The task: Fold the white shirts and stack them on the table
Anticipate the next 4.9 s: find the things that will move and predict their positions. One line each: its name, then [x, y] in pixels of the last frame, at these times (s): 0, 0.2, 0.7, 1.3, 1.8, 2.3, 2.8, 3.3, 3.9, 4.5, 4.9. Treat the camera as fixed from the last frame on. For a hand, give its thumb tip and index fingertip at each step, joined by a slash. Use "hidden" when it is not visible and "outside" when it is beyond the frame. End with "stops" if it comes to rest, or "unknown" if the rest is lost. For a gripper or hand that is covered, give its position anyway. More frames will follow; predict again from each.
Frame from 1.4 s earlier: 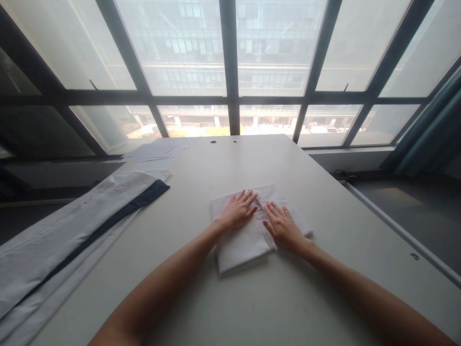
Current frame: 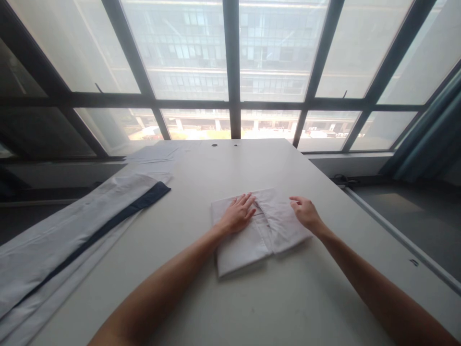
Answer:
white shirt: [258, 230] [259, 230] [261, 231] [257, 230] [247, 233] [238, 232] [234, 235] [228, 237] [241, 240] [244, 239] [242, 235]
left hand: [255, 210]/[255, 198] [256, 209]/[251, 197] [262, 225]/[260, 208] [259, 219]/[259, 206] [245, 205]/[250, 205] [228, 195]/[235, 197] [218, 193]/[219, 186] [234, 202]/[236, 196] [241, 208]/[246, 202] [243, 227]/[247, 209] [239, 262]/[245, 223]
right hand: [292, 202]/[288, 199] [297, 204]/[294, 204] [289, 208]/[285, 209] [275, 201]/[273, 195] [241, 200]/[247, 191] [249, 198]/[248, 193] [229, 218]/[236, 201] [218, 235]/[228, 213] [249, 217]/[247, 205] [244, 227]/[239, 212] [250, 256]/[243, 219]

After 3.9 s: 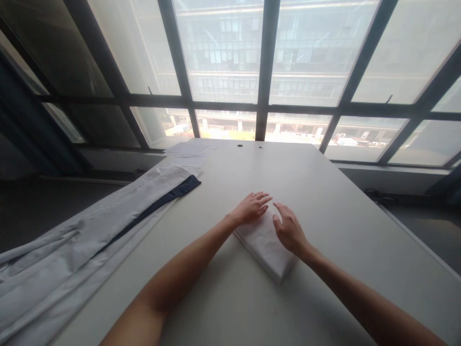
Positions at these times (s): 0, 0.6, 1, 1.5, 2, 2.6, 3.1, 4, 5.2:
white shirt: [265, 240] [268, 240] [268, 235] [271, 236] [269, 232] [271, 234] [269, 232] [301, 202] [317, 177]
left hand: [267, 209]/[271, 203] [268, 228]/[272, 210] [262, 260]/[271, 224] [266, 232]/[271, 221] [268, 223]/[272, 210] [268, 219]/[268, 207] [256, 209]/[255, 202] [248, 200]/[251, 196] [299, 189]/[302, 181]
right hand: [275, 218]/[272, 206] [269, 228]/[264, 212] [273, 257]/[269, 220] [278, 235]/[271, 223] [270, 220]/[271, 210] [273, 218]/[273, 209] [282, 214]/[285, 206] [285, 213]/[283, 207] [307, 191]/[303, 184]

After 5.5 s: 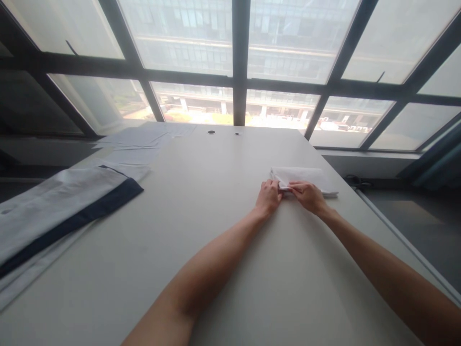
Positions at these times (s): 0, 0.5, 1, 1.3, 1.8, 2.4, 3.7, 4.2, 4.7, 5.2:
white shirt: [303, 182] [300, 182] [300, 181] [304, 177] [310, 168] [313, 174] stops
white shirt: [45, 206] [45, 206] [45, 206] [45, 206] [45, 206] [45, 206] outside outside [5, 306] [161, 249]
left hand: [281, 193]/[281, 183] [289, 201]/[289, 187] [286, 194]/[283, 179] [278, 187]/[276, 177] [275, 187]/[275, 177] [264, 181]/[267, 174] [48, 231]/[60, 222] [32, 231]/[44, 234] [161, 236]/[163, 241] [226, 249]/[237, 237]
right hand: [290, 188]/[286, 186] [302, 188]/[303, 180] [299, 191]/[309, 180] [290, 189]/[301, 178] [293, 178]/[298, 169] [273, 215]/[277, 202] [275, 218]/[277, 207] stops

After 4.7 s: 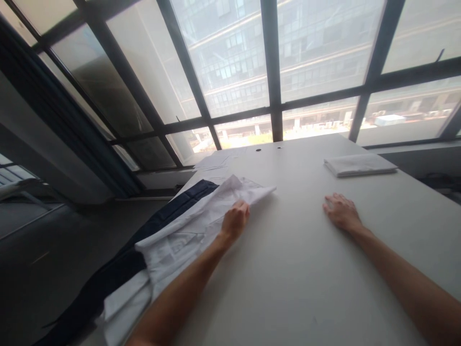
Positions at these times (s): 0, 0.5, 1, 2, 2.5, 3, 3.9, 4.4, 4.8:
white shirt: [198, 229] [253, 213] [253, 220] [284, 220] [290, 226] [290, 225] [298, 226] stops
left hand: [248, 208]/[248, 213] [290, 216]/[297, 210] [247, 220]/[252, 209] [287, 216]/[282, 208] [280, 209]/[280, 200] [280, 209]/[280, 201] [280, 209]/[280, 200] [269, 198]/[268, 203] [245, 193]/[240, 197]
right hand: [325, 204]/[327, 198] [325, 204]/[326, 197] [324, 203]/[325, 196] [305, 219]/[297, 207] [302, 214]/[296, 202] [316, 198]/[308, 199] [324, 205]/[324, 197] stops

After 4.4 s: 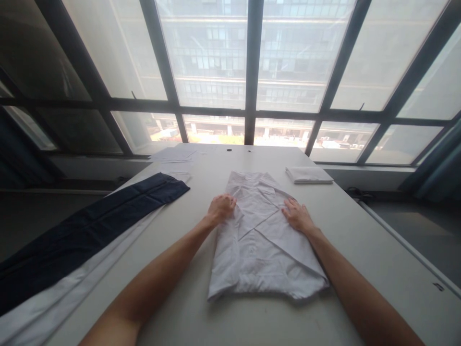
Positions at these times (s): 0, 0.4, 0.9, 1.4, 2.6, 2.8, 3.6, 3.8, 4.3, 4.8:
white shirt: [259, 227] [256, 227] [254, 229] [254, 230] [251, 238] [252, 239] [252, 240] [253, 233] [254, 229] [257, 224]
left hand: [235, 199]/[233, 204] [210, 193]/[204, 197] [208, 214]/[215, 197] [235, 205]/[235, 196] [221, 185]/[222, 180] [226, 201]/[228, 194] [224, 234]/[226, 220] [227, 226]/[229, 213] [229, 223]/[232, 214] [219, 213]/[222, 212]
right hand: [283, 209]/[284, 201] [283, 209]/[284, 201] [283, 209]/[285, 201] [283, 209]/[284, 201] [284, 187]/[284, 182] [284, 192]/[282, 188] [282, 228]/[283, 215] [281, 219]/[283, 208] [281, 215]/[280, 211] [298, 208]/[296, 208]

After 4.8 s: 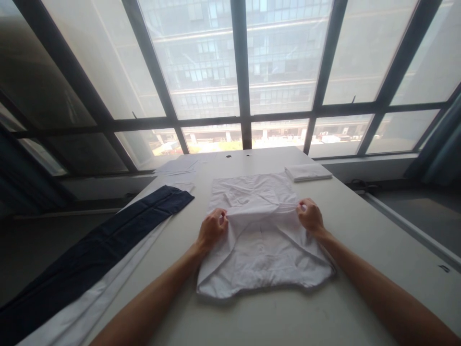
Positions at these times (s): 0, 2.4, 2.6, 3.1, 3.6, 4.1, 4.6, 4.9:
white shirt: [261, 225] [259, 229] [259, 228] [260, 230] [259, 236] stops
right hand: [299, 205]/[298, 206] [337, 210]/[332, 205] [292, 234]/[299, 243] [294, 269]/[284, 253] [282, 251]/[275, 253] [269, 238]/[262, 224] [302, 203]/[298, 200] [273, 222]/[261, 227]

